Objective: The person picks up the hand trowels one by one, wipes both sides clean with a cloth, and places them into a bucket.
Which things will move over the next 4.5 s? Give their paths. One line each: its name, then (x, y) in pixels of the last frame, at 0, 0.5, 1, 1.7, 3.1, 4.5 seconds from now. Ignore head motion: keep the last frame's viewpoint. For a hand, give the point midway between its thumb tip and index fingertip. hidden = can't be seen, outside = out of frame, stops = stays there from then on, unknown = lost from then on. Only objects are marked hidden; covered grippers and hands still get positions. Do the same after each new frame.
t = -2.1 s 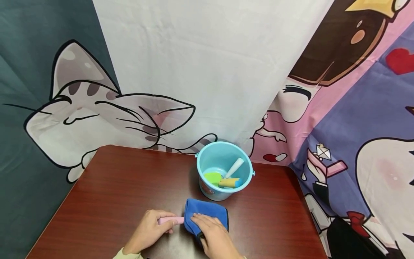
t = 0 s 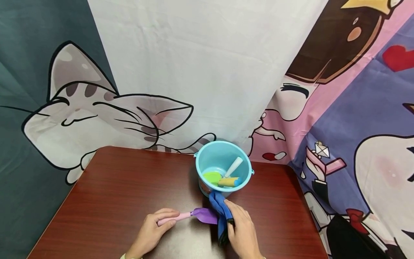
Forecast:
purple trowel with pink handle: (189, 215) (186, 214) (183, 216) (187, 216) (182, 216) (176, 207)
blue cloth: (222, 214) (211, 213) (207, 216) (211, 215) (206, 214) (225, 218)
left hand: (175, 220) (173, 218) (176, 219) (173, 220) (176, 218) (159, 212)
right hand: (228, 212) (217, 216) (194, 230) (206, 222) (196, 227) (229, 217)

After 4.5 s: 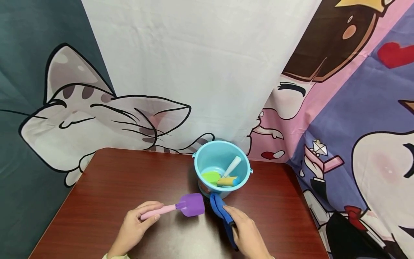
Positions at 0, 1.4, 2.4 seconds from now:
purple trowel with pink handle: (175, 207) (199, 166) hidden
blue cloth: (224, 217) (261, 181) (262, 202)
left hand: (158, 212) (190, 166) (212, 177)
right hand: (228, 217) (268, 188) (249, 209)

